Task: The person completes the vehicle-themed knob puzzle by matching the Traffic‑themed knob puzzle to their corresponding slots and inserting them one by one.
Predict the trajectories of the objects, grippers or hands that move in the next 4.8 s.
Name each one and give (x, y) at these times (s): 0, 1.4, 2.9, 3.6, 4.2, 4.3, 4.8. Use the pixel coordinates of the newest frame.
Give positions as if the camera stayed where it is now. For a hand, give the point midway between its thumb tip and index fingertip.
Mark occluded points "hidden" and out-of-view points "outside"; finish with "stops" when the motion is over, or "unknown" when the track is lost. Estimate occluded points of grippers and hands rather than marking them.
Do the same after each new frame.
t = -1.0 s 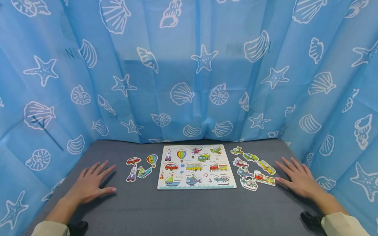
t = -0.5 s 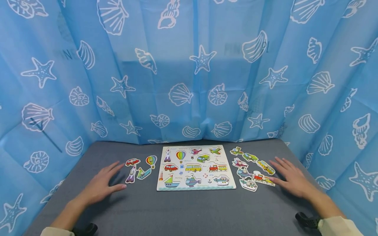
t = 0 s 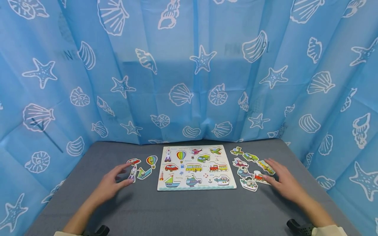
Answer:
white ship puzzle piece: (249, 185) (246, 184) (237, 174) (224, 176) (221, 180) stops
left hand: (136, 171) (162, 180) (168, 180) stops
right hand: (267, 168) (251, 183) (241, 174) (230, 175) (224, 181) stops

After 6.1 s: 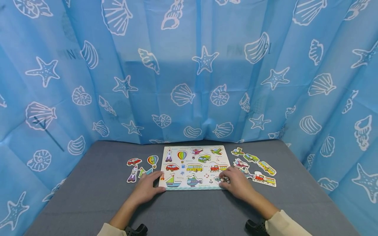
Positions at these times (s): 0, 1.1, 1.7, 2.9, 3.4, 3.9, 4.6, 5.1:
pink helicopter puzzle piece: (240, 164) (239, 163) (237, 159) (213, 152) (205, 150) (199, 151) (196, 151) (195, 152)
right hand: (223, 181) (243, 164) (241, 160) (215, 151) (208, 150) (203, 150) (199, 151) (199, 150)

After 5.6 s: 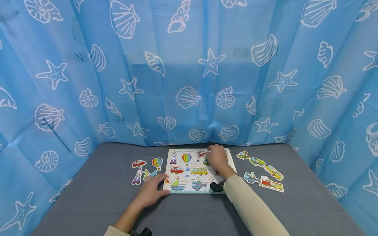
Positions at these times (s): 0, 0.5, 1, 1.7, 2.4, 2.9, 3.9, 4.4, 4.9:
green airplane puzzle piece: (243, 155) (243, 155) (243, 156) (242, 156) (240, 155) (233, 153) (222, 154) stops
right hand: (210, 152) (225, 152) (238, 153) (248, 155) (246, 154) (239, 152) (228, 153) stops

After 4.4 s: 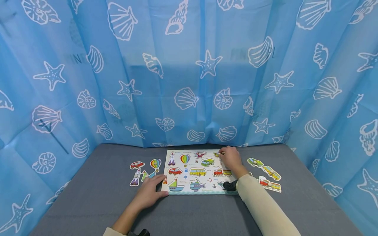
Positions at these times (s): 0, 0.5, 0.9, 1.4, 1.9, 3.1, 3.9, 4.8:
green truck puzzle piece: (255, 163) (255, 163) (255, 163) hidden hidden (250, 160) (235, 160) (212, 161)
right hand: (223, 154) (224, 155) (231, 156) (241, 158) (251, 161) (255, 161) (238, 160) (215, 161)

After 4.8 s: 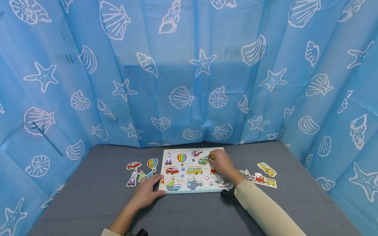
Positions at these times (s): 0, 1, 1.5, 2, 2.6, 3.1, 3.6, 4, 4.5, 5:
yellow bus puzzle piece: (266, 169) (266, 169) (266, 169) (266, 169) (266, 169) (265, 168) (264, 167) (264, 168) (259, 165) (247, 164)
right hand: (212, 159) (206, 160) (208, 158) (223, 156) (245, 159) (260, 161) (271, 168) (271, 169) (265, 166) (254, 165)

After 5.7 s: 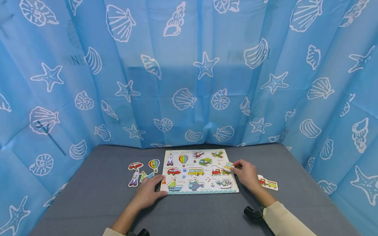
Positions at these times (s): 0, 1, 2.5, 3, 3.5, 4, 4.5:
yellow bus puzzle piece: (231, 167) (209, 168) (193, 171) stops
right hand: (236, 167) (214, 169) (198, 171) (198, 172) (212, 170) (233, 172) (252, 177)

